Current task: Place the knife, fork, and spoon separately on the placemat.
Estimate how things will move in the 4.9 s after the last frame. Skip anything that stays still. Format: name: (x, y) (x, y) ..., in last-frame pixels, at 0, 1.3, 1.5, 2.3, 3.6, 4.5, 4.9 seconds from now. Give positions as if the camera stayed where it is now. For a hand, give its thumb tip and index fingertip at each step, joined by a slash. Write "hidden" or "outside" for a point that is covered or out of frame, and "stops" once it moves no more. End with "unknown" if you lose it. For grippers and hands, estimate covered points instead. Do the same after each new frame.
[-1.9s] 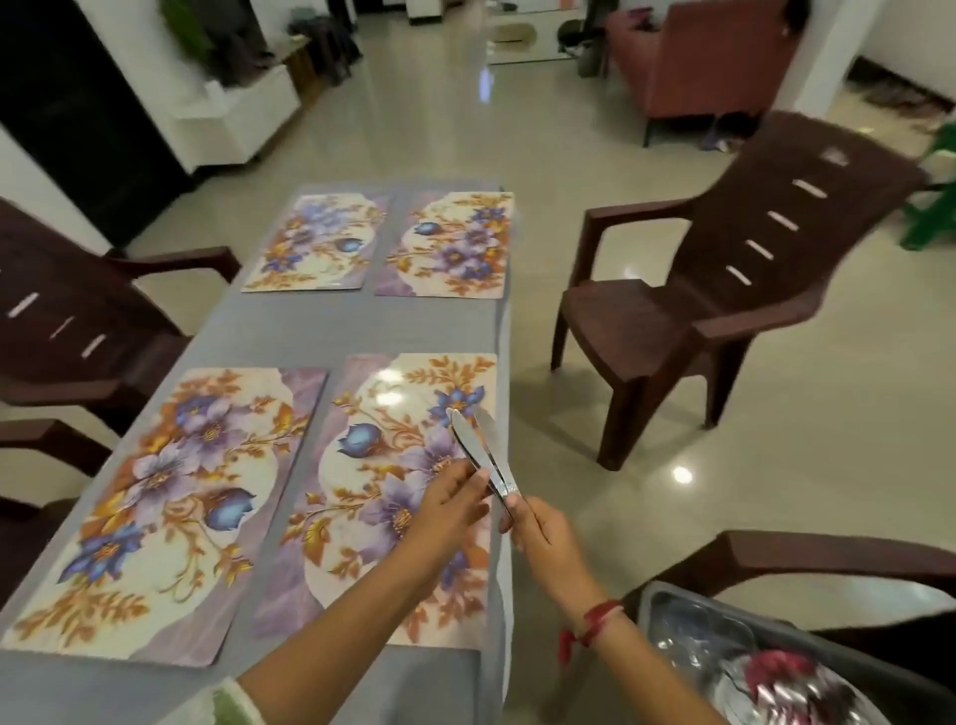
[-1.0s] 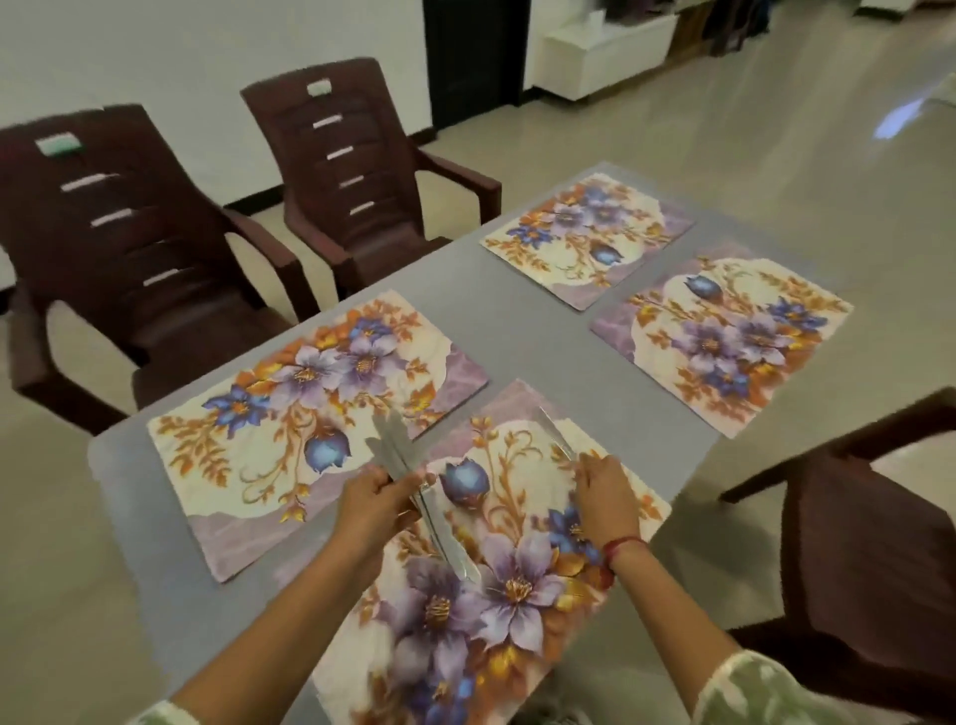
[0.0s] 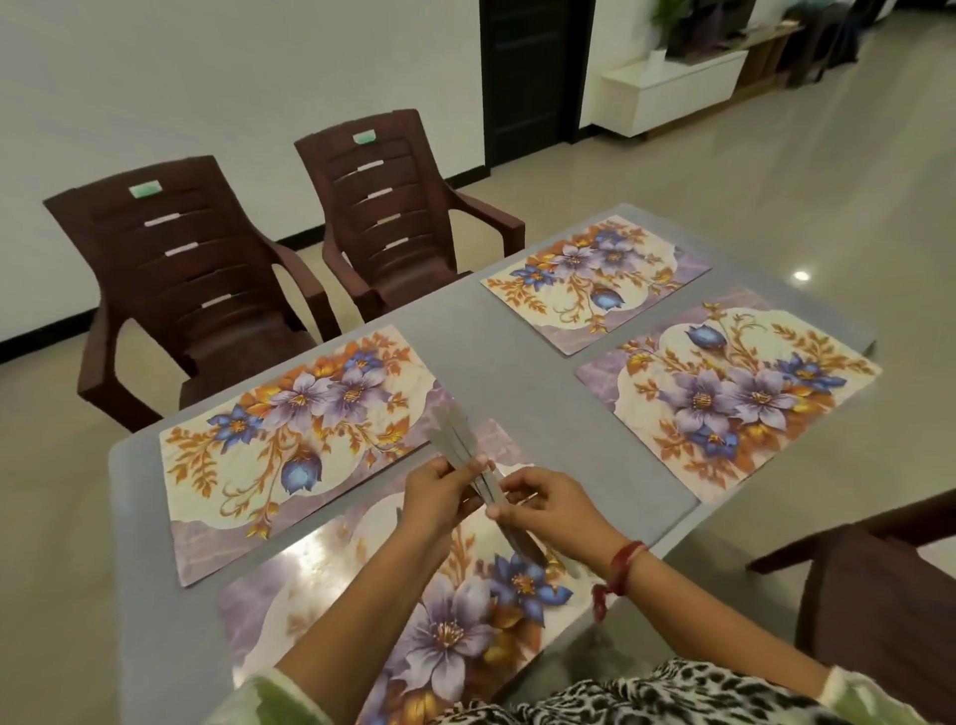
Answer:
steel table knife: (487, 484) (761, 331) (755, 322) (774, 356) stops
steel table knife: (481, 478) (693, 357) (693, 342) (804, 241) (735, 137) (556, 122) (537, 178)
steel table knife: (478, 481) (691, 360) (692, 348) (789, 236) (726, 183) (587, 159) (620, 194)
left hand: (483, 459)/(486, 459) (674, 332)/(679, 334) (678, 320)/(681, 324) (788, 226)/(792, 228) (712, 174)/(712, 173) (583, 159)/(577, 153) (633, 194)/(620, 195)
right hand: (489, 506)/(494, 493) (786, 351)/(778, 326) (786, 332)/(767, 321) (803, 242)/(804, 230) (747, 145)/(745, 147) (561, 126)/(561, 123) (537, 178)/(536, 175)

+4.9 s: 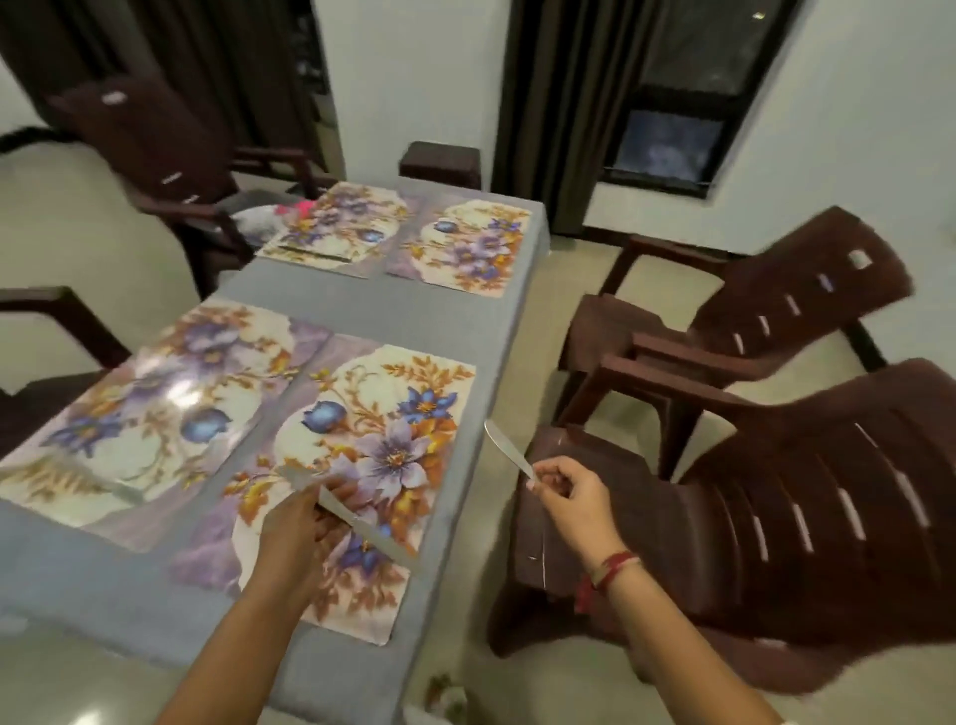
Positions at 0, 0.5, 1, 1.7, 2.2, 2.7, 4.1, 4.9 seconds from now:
steel table knife: (511, 451) (394, 375) (386, 367) (386, 367) (386, 367) hidden hidden hidden
steel table knife: (353, 519) (288, 498) (298, 450) (452, 223) (478, 206) (480, 205) stops
left hand: (319, 484)/(345, 479) (229, 478)/(259, 463) (246, 446)/(264, 430) (415, 223)/(415, 230) (418, 231)/(419, 234) (392, 250)/(393, 254) (454, 164)/(454, 161) (485, 111)/(486, 112)
right hand: (529, 486)/(529, 478) (424, 374)/(413, 378) (410, 340)/(407, 335) (454, 225)/(452, 237) (491, 211)/(488, 211) (498, 211)/(493, 214) (503, 145)/(501, 146) (511, 118)/(509, 122)

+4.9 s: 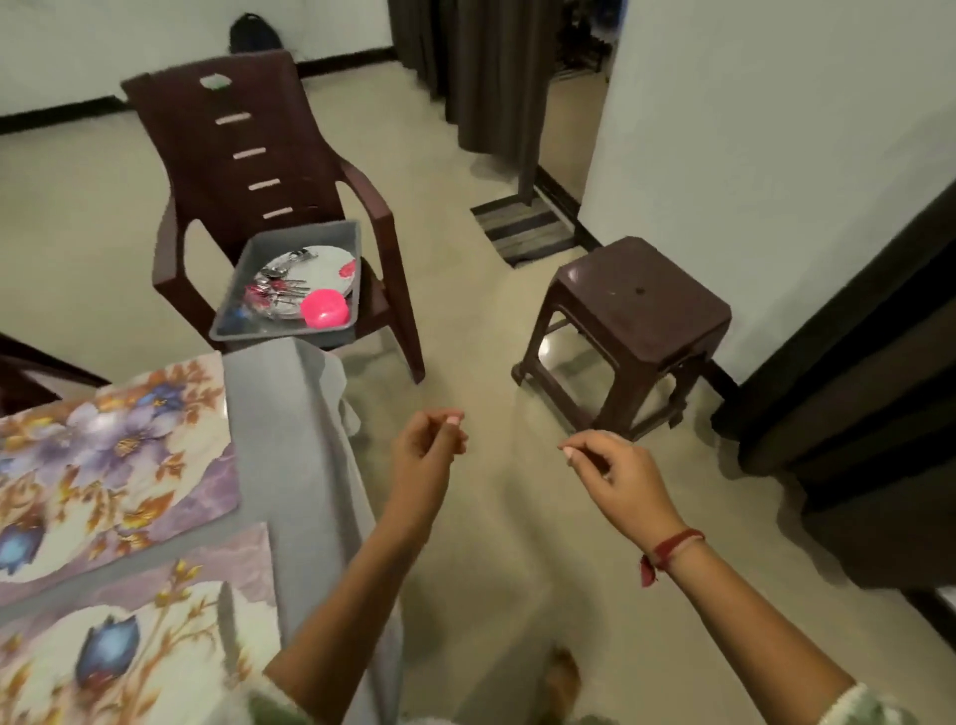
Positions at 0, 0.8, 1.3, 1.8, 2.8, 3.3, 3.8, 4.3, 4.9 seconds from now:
steel fork: hidden hidden (282, 289) (282, 289) (274, 294) (287, 286) (181, 196) (108, 265) (96, 416)
steel fork: hidden hidden (282, 289) (282, 289) (274, 294) (287, 286) (179, 198) (106, 267) (101, 422)
steel fork: hidden hidden (282, 289) (282, 289) (274, 294) (287, 286) (179, 198) (106, 267) (101, 422)
steel fork: hidden hidden (282, 289) (282, 289) (274, 294) (287, 286) (178, 199) (105, 269) (105, 423)
left hand: (454, 419)/(467, 419) (308, 326)/(316, 325) (189, 251)/(197, 245) (193, 231)/(197, 228) (208, 266)/(208, 261) (213, 264)/(213, 257) (169, 183)/(172, 196) (104, 248)/(103, 263) (72, 423)/(52, 417)
right hand: (570, 452)/(561, 453) (409, 291)/(407, 297) (301, 215)/(301, 221) (271, 207)/(269, 209) (285, 295)/(287, 293) (289, 285)/(295, 288) (201, 201)/(188, 194) (128, 250)/(139, 252) (78, 417)/(86, 406)

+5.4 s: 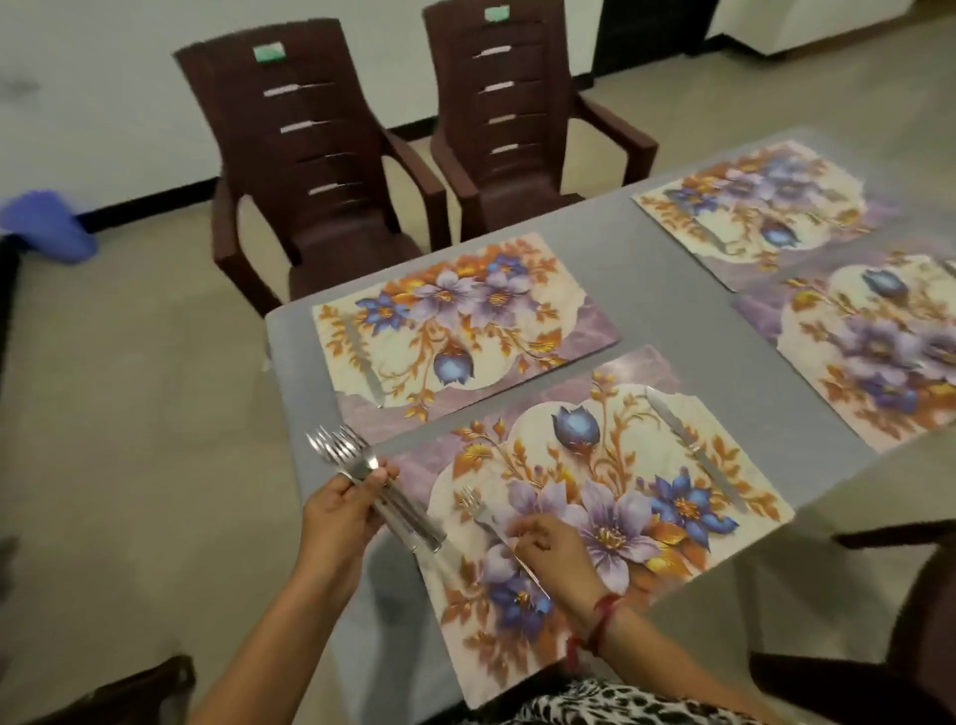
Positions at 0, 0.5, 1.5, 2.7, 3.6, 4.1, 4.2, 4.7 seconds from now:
steel fork: (502, 538) (475, 557) hidden hidden hidden hidden hidden hidden
steel fork: (382, 487) (350, 555) (774, 386) (838, 356) (848, 332) stops
steel fork: (382, 487) (349, 557) (756, 394) (820, 356) outside outside outside outside
steel fork: (375, 490) (340, 560) (744, 393) (799, 347) outside outside outside outside
left hand: (379, 473)/(386, 460) (353, 536)/(358, 522) (753, 384)/(759, 377) (805, 330)/(806, 329) outside outside outside outside
right hand: (523, 550)/(511, 539) (491, 558)/(486, 570) (779, 397)/(787, 404) (861, 362)/(844, 363) outside outside outside outside

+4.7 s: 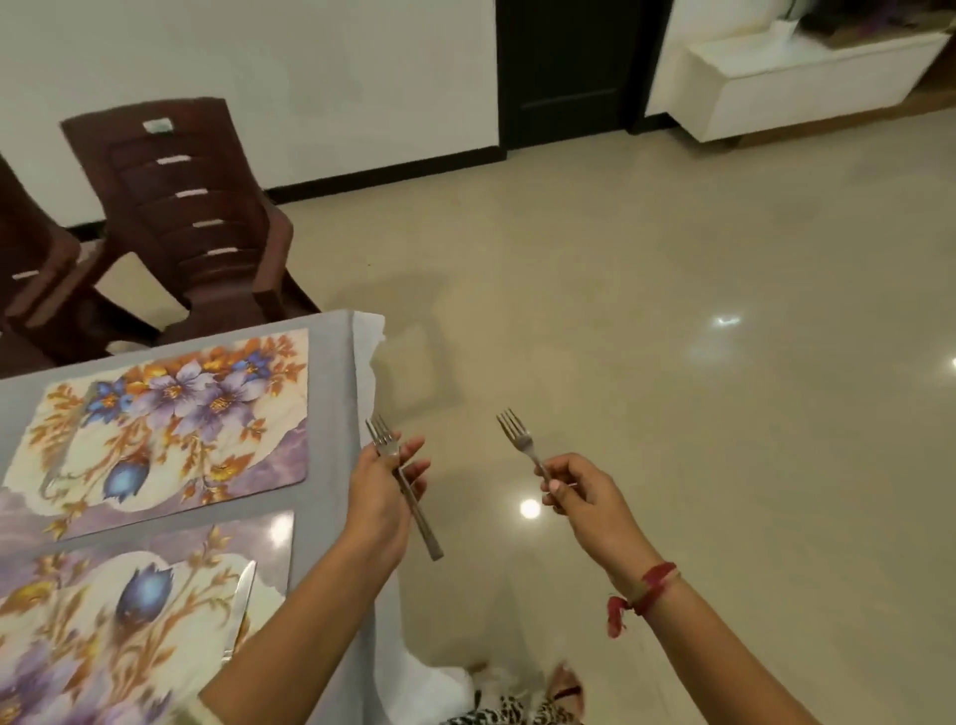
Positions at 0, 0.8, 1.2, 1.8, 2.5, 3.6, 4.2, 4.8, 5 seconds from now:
steel fork: (530, 451) (371, 257) (260, 260) (240, 338) (268, 383) (219, 368) hidden hidden hidden
steel fork: (406, 489) (279, 345) (215, 361) (303, 341) (340, 355) (83, 369) outside outside outside
left hand: (395, 450)/(401, 433) (254, 332)/(250, 314) (182, 387)/(162, 374) (291, 405)/(280, 397) (347, 403)/(332, 403) (130, 413)/(119, 418) outside outside outside
right hand: (554, 484)/(536, 476) (399, 265)/(384, 267) (290, 259)/(280, 259) (249, 328)/(252, 336) (262, 385)/(267, 389) (111, 396)/(120, 380) outside outside outside

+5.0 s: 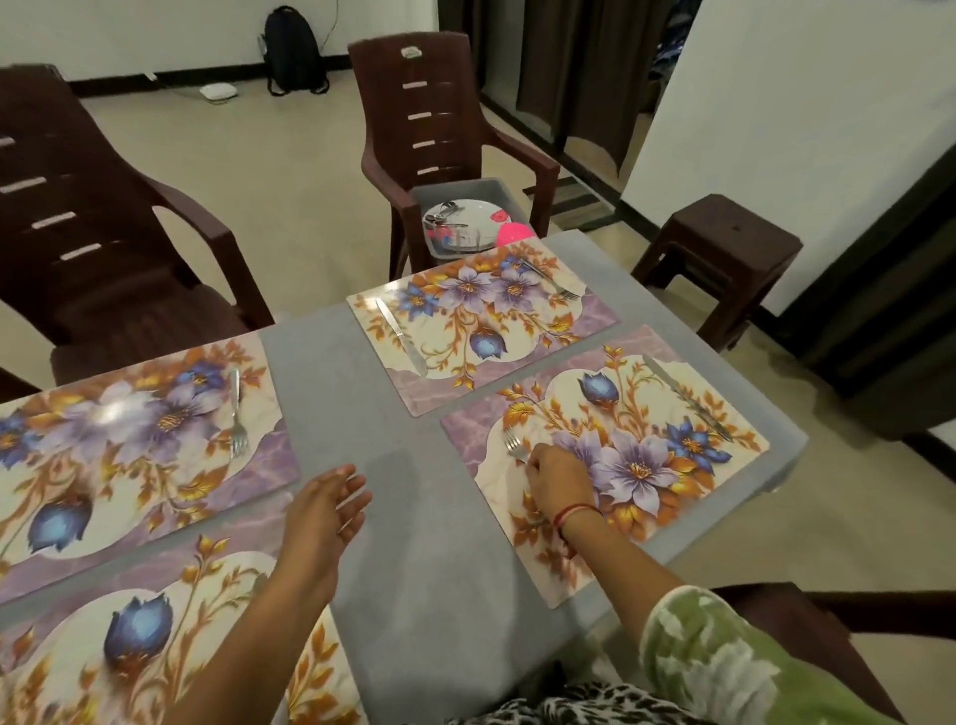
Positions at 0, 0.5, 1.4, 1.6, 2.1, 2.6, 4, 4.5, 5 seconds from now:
steel fork: (521, 454) (582, 471) hidden hidden hidden hidden hidden hidden hidden
left hand: (339, 474)/(353, 466) (547, 385)/(556, 379) (702, 321)/(715, 313) (743, 291)/(751, 285) (750, 239)/(758, 230) (623, 184)/(628, 178) (443, 178)/(436, 176) (446, 194)/(442, 202) (429, 197)/(438, 195)
right hand: (529, 457)/(535, 462) (679, 364)/(680, 379) (855, 282)/(834, 301) (863, 267)/(855, 281) (820, 226)/(816, 235) (670, 161)/(669, 172) (453, 199)/(442, 195) (450, 205)/(449, 206) (450, 186)/(452, 201)

